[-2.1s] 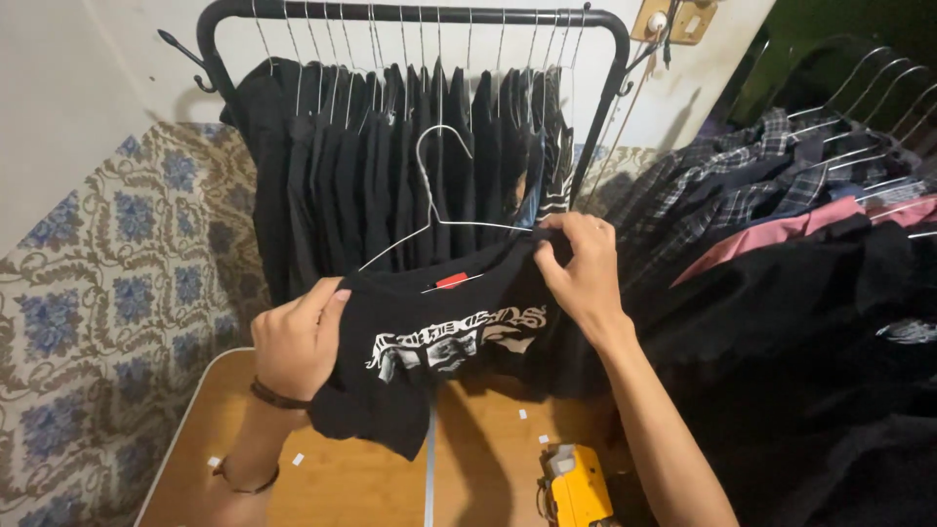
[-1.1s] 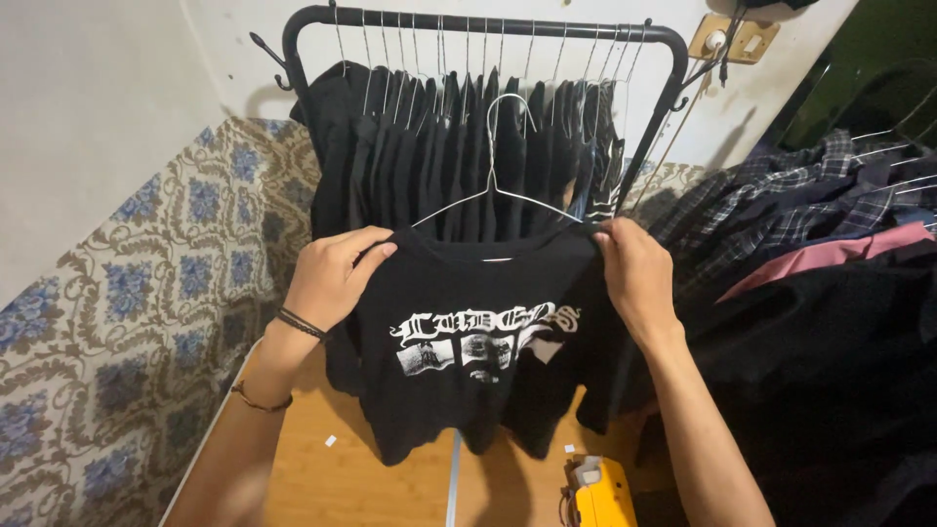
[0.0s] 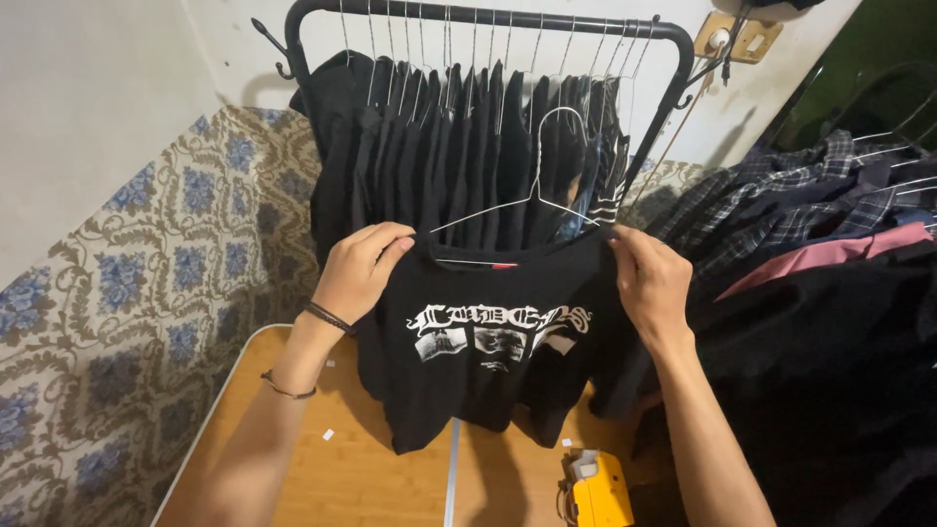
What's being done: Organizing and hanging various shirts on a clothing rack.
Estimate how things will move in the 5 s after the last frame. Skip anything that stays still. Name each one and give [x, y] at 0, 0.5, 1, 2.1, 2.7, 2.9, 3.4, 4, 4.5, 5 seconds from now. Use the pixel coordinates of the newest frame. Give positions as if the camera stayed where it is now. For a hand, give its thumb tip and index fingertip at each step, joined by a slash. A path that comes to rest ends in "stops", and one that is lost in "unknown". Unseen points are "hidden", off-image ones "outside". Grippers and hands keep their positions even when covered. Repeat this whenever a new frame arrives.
black graphic shirt on wire hanger: [495, 334] [470, 351] [438, 341] [428, 305] [449, 379] [492, 399] [523, 339] [543, 289] [532, 355] [532, 385]
bunch of black shirts on hangers: [432, 161] [432, 161] [432, 161] [432, 161] [432, 161] [432, 161] [419, 196] [399, 188] [414, 182] [419, 193]
left hand: [408, 240]/[408, 232] [386, 253]/[386, 251] [344, 282]/[342, 278] [346, 339]/[347, 336] [528, 434]/[521, 391] [497, 345]/[498, 329] [457, 236]/[478, 193] [418, 230]/[438, 196] [454, 222]/[457, 176] [469, 246]/[490, 213]
right hand: [617, 240]/[617, 228] [589, 271]/[595, 253] [486, 341]/[487, 307] [424, 339]/[408, 318] [514, 377]/[511, 345] [556, 377]/[542, 340] [572, 309]/[553, 272] [616, 296]/[600, 272] [583, 336]/[568, 306] [566, 356]/[546, 337]

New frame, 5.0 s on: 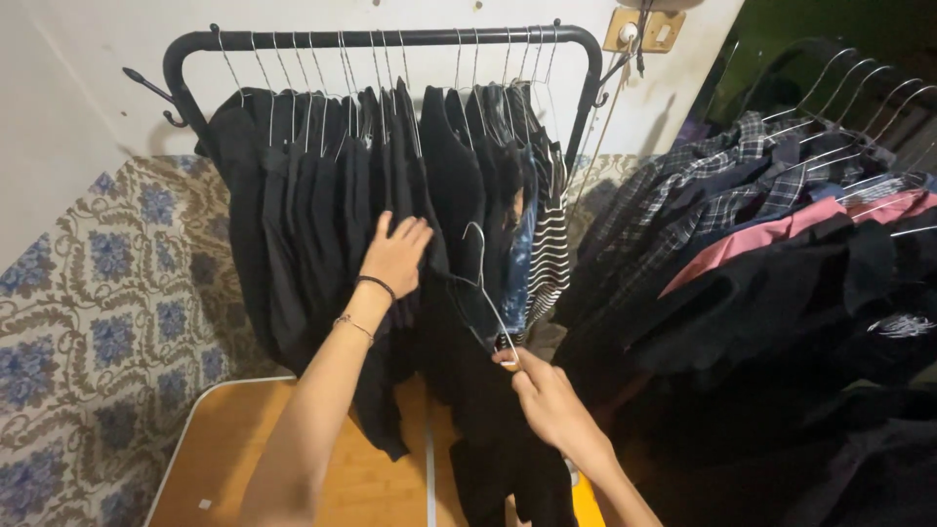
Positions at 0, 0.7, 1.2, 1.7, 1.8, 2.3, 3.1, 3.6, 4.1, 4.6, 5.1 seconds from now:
black graphic shirt on wire hanger: [490, 410] [439, 377] [435, 392] [472, 372] [489, 333] [484, 315] [460, 300] [442, 368] [473, 376] [446, 389] [466, 390]
bunch of black shirts on hangers: [337, 234] [330, 239] [332, 236] [319, 236] [316, 235] [317, 231] [324, 223] [319, 226] [334, 221] stops
left hand: [413, 269]/[430, 233] [414, 224]/[405, 223] [395, 225]/[390, 215] [394, 229]/[350, 207] [390, 232]/[355, 213] [366, 233]/[360, 236] [374, 262]/[362, 256] [383, 268]/[366, 256] [446, 238]/[480, 197] [423, 233]/[464, 210] [429, 235]/[475, 213]
right hand: [520, 375]/[499, 357] [422, 399]/[421, 361] [393, 417]/[394, 355] [505, 327]/[488, 285] [542, 299]/[525, 261] [523, 269]/[507, 241] [492, 241]/[477, 222] [462, 351]/[444, 314] [525, 376]/[509, 336] [446, 462]/[431, 406] [511, 462]/[490, 413]

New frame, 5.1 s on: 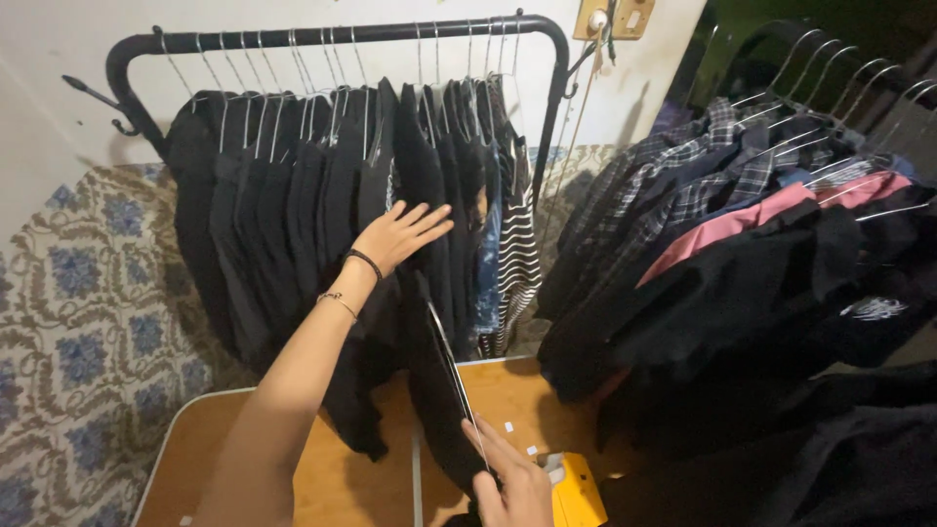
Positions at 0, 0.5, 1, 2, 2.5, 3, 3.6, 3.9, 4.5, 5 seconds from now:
black graphic shirt on wire hanger: [444, 403] [450, 403] [471, 397] [483, 396] [479, 365] [491, 321] [467, 277] [451, 245] [427, 202] [426, 234]
bunch of black shirts on hangers: [300, 234] [302, 233] [305, 230] [302, 241] [307, 242] [309, 240] [294, 233] [298, 226] [279, 212] [272, 209]
left hand: [405, 242]/[450, 218] [349, 242]/[361, 227] [365, 250]/[359, 232] [407, 188]/[403, 196] [372, 184]/[366, 197] [401, 208]/[388, 210] [394, 250]/[387, 249] [392, 261]/[388, 253] [395, 269]/[397, 256] [399, 272]/[405, 260]
right hand: [491, 476]/[469, 425] [505, 473]/[484, 424] [545, 453]/[529, 404] [566, 437]/[538, 375] [500, 300]/[484, 272] [556, 323]/[545, 285] [483, 218]/[464, 203] [479, 158]/[466, 144] [439, 125]/[433, 113] [424, 140]/[428, 146]

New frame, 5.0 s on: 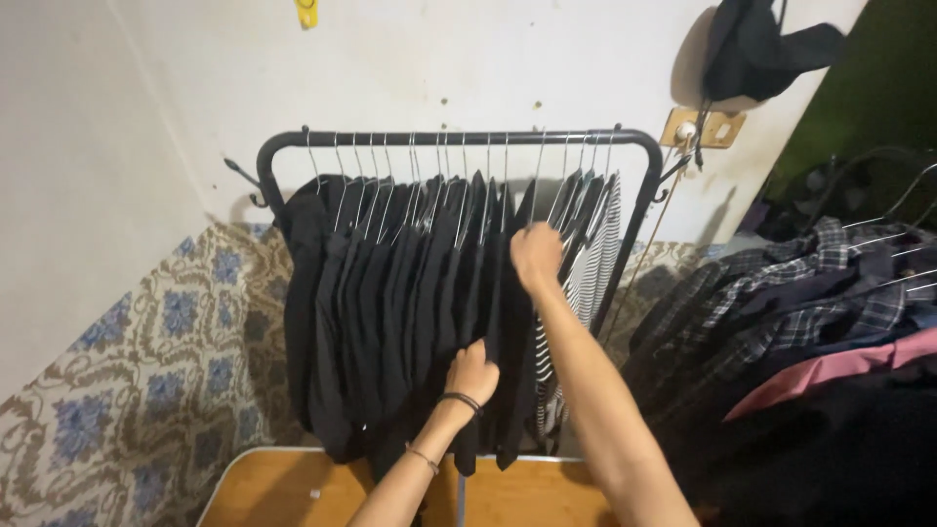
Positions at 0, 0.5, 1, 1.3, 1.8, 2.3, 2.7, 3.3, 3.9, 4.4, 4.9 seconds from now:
black graphic shirt on wire hanger: [515, 322] [514, 320] [523, 320] [513, 315] [494, 348] stops
left hand: [486, 360]/[492, 347] [493, 388]/[485, 380] [485, 437]/[479, 425] [487, 461]/[481, 451] [499, 431]/[477, 381] [486, 443]/[467, 395] [510, 389]/[479, 353] [490, 416]/[476, 387] [467, 464]/[452, 417] outside/[392, 524] [383, 408]/[344, 373]
right hand: [526, 231]/[528, 235] [517, 245]/[551, 218] [539, 307]/[548, 304] [509, 391]/[505, 347] [553, 297]/[600, 301] [601, 331]/[606, 327] [564, 403]/[552, 380] [547, 420]/[559, 403] [540, 291]/[576, 267] [537, 283]/[557, 269] [572, 307]/[582, 304]

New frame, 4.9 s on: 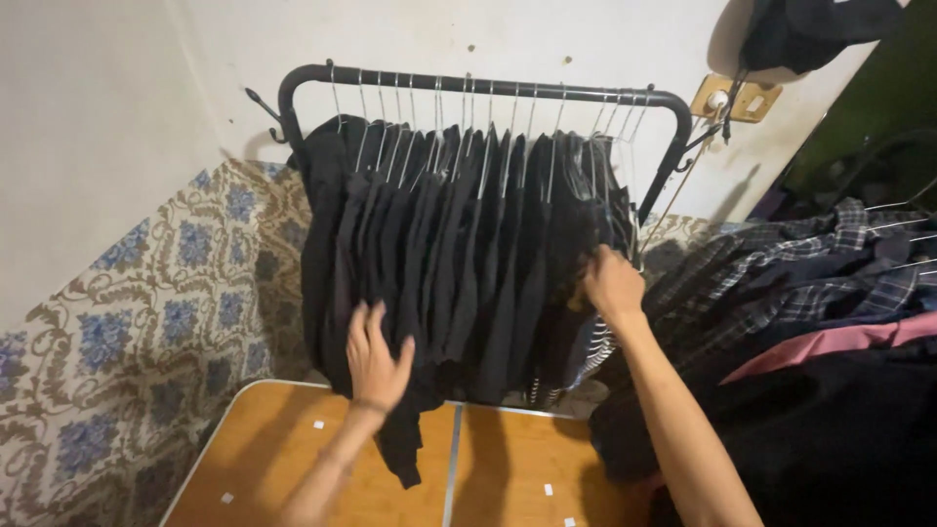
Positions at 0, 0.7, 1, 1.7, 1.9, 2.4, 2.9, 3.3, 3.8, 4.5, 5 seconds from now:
bunch of black shirts on hangers: [422, 263] [426, 267] [423, 271] [423, 271] [423, 268] [437, 263] [441, 261] [438, 259] [443, 269] stops
left hand: [411, 339]/[377, 303] [414, 296]/[410, 264] [408, 281]/[405, 244] [374, 269]/[366, 232] [378, 253]/[369, 222] [410, 231]/[391, 213] [388, 215]/[356, 194] [373, 216]/[352, 197] [366, 220]/[364, 210] [360, 217]/[355, 234] [368, 273]/[356, 271]
right hand: [592, 259]/[601, 258] [515, 292]/[526, 239] [440, 280]/[421, 234] [456, 281]/[446, 251] [457, 284]/[447, 252] [454, 297]/[442, 262] [456, 306]/[445, 273] [455, 328]/[444, 293] [464, 375]/[452, 344] [468, 418]/[459, 387] [479, 424]/[473, 396]

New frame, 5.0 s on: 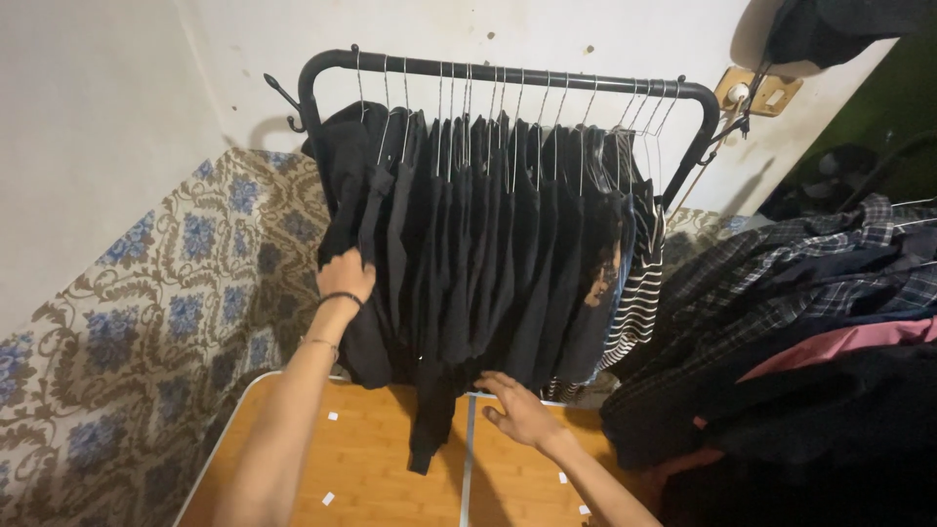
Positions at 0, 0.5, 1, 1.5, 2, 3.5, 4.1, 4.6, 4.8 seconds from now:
black hoodie on wire hanger: [343, 205] [352, 201] [340, 202] [351, 200] [352, 195] [423, 355] [529, 437] [735, 506] [798, 509]
left hand: [369, 260]/[357, 258] [349, 206]/[335, 209] [340, 193]/[320, 176] [350, 186]/[334, 191] [347, 189]/[330, 197] [414, 347]/[402, 356] outside/[620, 478] [613, 280]/[628, 248] [640, 267]/[692, 242]
right hand: [484, 411]/[478, 383] [487, 427]/[483, 399] [499, 439]/[490, 413] [528, 431]/[518, 421] [642, 266]/[661, 257] [420, 314]/[439, 282] [618, 456]/[599, 401] outside/[936, 517] outside

